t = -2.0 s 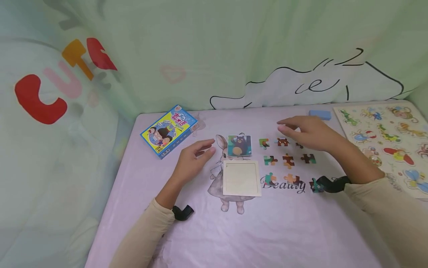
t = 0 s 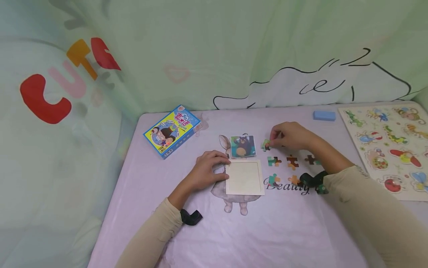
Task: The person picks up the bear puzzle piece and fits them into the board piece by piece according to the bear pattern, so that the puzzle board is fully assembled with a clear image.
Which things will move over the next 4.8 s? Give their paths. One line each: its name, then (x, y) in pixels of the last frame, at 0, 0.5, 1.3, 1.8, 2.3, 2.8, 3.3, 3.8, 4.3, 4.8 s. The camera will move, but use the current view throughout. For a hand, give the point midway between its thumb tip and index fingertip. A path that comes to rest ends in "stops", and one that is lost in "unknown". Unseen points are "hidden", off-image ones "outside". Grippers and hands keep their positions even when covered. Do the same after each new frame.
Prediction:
green corner puzzle piece: (266, 145) (259, 151) (242, 164) (237, 167) (234, 168) stops
right hand: (280, 144) (272, 149) (255, 161) (250, 163) (246, 165) (247, 167) (248, 172) stops

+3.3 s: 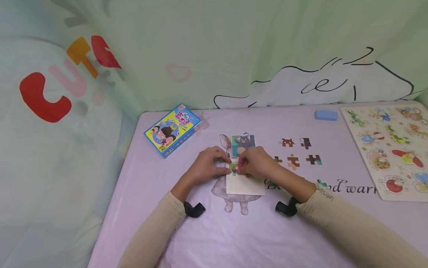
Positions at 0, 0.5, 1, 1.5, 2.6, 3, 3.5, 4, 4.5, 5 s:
right hand: (248, 172) (249, 172) (249, 172) (249, 171) (249, 171) (258, 160) (284, 137) (297, 136) (298, 141) (298, 142)

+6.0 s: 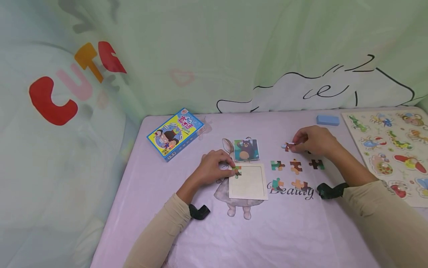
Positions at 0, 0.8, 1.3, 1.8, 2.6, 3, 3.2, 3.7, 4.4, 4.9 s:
brown bear-face puzzle piece: (289, 147) (279, 149) (268, 158) (261, 168) (246, 171) (243, 170) (243, 171) (243, 171) (246, 171) (247, 171)
right hand: (303, 146) (290, 148) (280, 157) (272, 165) (258, 168) (257, 168) (257, 168) (258, 169) (262, 169) (263, 170)

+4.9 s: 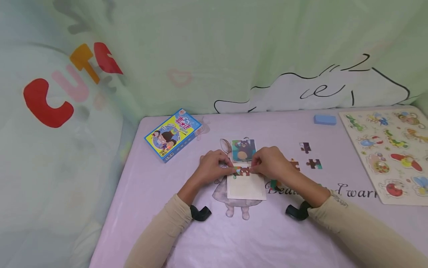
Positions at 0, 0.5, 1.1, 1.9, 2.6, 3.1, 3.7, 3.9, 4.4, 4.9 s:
right hand: (261, 170) (261, 170) (261, 172) (261, 171) (263, 169) (293, 148) (316, 142) (317, 144) stops

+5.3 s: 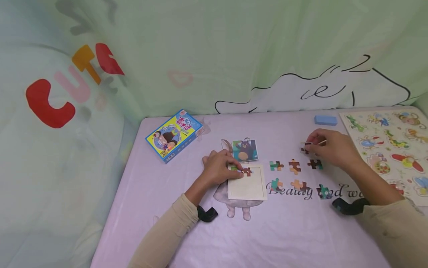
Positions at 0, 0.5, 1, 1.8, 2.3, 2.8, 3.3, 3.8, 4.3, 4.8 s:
dark purple corner puzzle piece: (305, 147) (285, 160) (268, 170) (256, 172) stops
right hand: (316, 145) (295, 157) (279, 168) (267, 170) stops

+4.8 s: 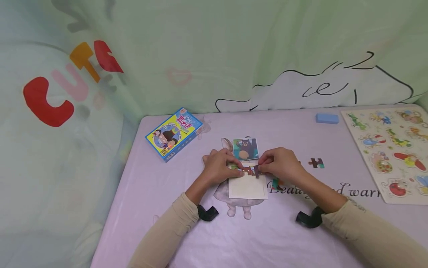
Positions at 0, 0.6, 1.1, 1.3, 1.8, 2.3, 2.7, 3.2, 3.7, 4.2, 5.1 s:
left hand: (253, 170) (253, 171) (253, 170) (253, 171) (252, 170) (252, 170) (255, 168) (259, 170) (259, 171) (259, 172) (240, 169)
right hand: (268, 167) (269, 166) (270, 165) (270, 165) (268, 167) (272, 169) (272, 173) (273, 173) (272, 169) (271, 168) (282, 158)

